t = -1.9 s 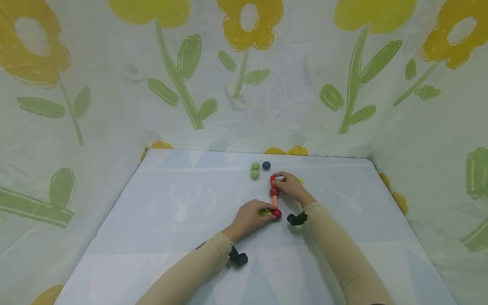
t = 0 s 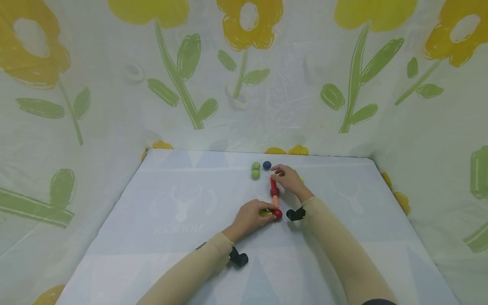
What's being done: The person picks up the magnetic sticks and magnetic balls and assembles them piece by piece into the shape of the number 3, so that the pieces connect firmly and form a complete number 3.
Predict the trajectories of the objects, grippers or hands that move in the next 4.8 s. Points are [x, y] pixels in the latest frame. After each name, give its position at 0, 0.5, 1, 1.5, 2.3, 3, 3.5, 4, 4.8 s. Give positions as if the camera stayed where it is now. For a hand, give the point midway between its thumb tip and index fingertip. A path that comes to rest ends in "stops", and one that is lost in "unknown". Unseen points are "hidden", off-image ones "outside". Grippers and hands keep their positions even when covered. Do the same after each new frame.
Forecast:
green magnetic ball: [255, 175] [255, 175] [255, 175] [259, 175] [271, 172] stops
right hand: [270, 174] [258, 173] [253, 175] [258, 175] [270, 172] [271, 172] [272, 173] [276, 172] [292, 180]

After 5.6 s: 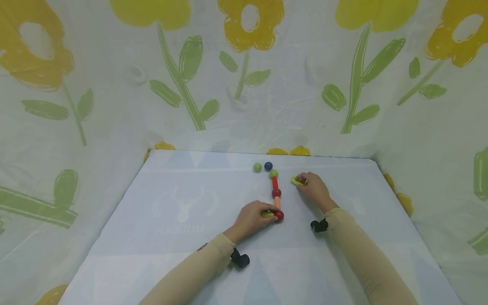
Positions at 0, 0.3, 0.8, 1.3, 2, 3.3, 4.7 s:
yellow-green magnetic stick: [297, 183] [296, 185] [295, 186] [293, 185] [279, 171] [263, 173] [265, 174]
right hand: [297, 185] [296, 187] [295, 188] [293, 186] [279, 173] [262, 174] [265, 175]

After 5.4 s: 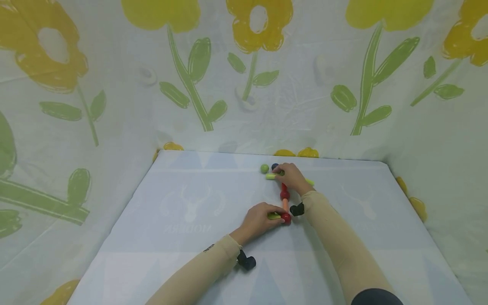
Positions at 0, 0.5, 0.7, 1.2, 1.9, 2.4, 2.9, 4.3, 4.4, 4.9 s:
blue magnetic ball: [274, 168] [274, 168] [274, 168] [275, 168] [269, 168] [262, 171] stops
right hand: [273, 176] [275, 172] [276, 168] [274, 167] [268, 168] [260, 172] [260, 174] [273, 178] stops

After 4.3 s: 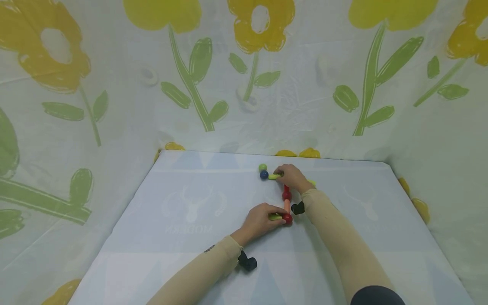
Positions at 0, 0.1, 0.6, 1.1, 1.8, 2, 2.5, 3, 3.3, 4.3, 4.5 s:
yellow-green magnetic stick: [313, 183] [313, 183] [313, 183] [313, 183] [313, 183] [313, 183] [313, 183] [308, 183] [307, 185] [277, 187] [275, 191]
right hand: [275, 178] [275, 178] [276, 177] [283, 176] [283, 176] [285, 176] [303, 179] [309, 184] [307, 187] [278, 190] [276, 193]

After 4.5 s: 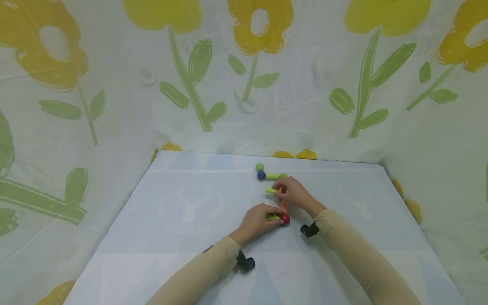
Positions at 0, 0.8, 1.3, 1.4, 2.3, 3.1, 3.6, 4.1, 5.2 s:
left hand: [283, 219] [283, 219] [283, 219] [283, 219] [283, 218] [255, 195] [243, 181] [241, 175] [253, 167]

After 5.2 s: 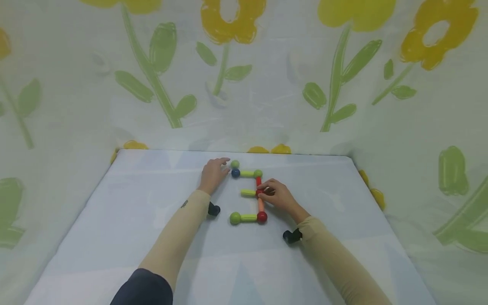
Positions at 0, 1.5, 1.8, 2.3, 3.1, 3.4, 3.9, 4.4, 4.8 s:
green magnetic ball: [235, 164] [231, 166] [227, 170] [226, 179] [237, 192] stops
left hand: [228, 165] [230, 165] [225, 169] [226, 179] [236, 192] [236, 192] [235, 191] [234, 189] [237, 210]

